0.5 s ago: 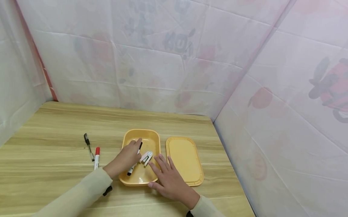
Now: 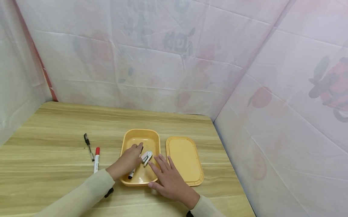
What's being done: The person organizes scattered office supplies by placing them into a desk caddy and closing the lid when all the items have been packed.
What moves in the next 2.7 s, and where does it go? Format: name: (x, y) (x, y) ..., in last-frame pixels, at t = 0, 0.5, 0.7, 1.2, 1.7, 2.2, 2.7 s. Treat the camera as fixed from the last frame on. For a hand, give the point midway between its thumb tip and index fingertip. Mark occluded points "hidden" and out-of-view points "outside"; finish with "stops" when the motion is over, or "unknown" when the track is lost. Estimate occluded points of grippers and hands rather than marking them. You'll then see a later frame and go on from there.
white marker with black cap: (136, 163) (136, 164) (134, 163) (126, 162) stops
left hand: (143, 152) (144, 152) (145, 151) (145, 150) (138, 146) (127, 144) (116, 143)

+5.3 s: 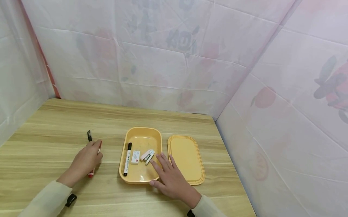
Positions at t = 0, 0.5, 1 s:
white marker with red cap: (96, 159) (105, 153) (110, 148)
left hand: (101, 148) (110, 141) (115, 136)

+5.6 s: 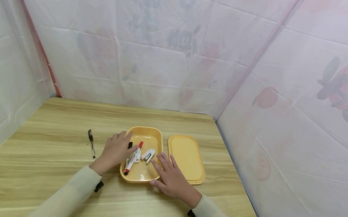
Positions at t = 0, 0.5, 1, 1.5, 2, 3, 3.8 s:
thin black pen: (92, 143) (92, 143) (92, 143) (92, 143) (92, 143) (90, 144) (100, 141)
left hand: (137, 140) (127, 136) (114, 134) (102, 134) (95, 136) (94, 143) (105, 135)

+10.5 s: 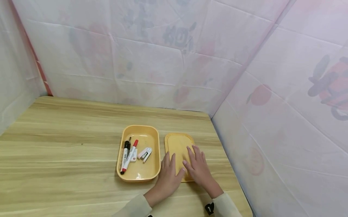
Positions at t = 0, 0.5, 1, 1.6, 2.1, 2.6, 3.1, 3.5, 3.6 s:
yellow plastic lid: (182, 157) (182, 157) (182, 157) (182, 157) (182, 158) (184, 155) (184, 151) (180, 147) (179, 145)
left hand: (182, 162) (178, 160) (178, 161) (181, 162) (182, 160) (184, 160) (184, 155) (180, 150) (178, 149)
right hand: (188, 156) (192, 154) (194, 154) (195, 153) (198, 152) (201, 150) (202, 147) (199, 143) (197, 143)

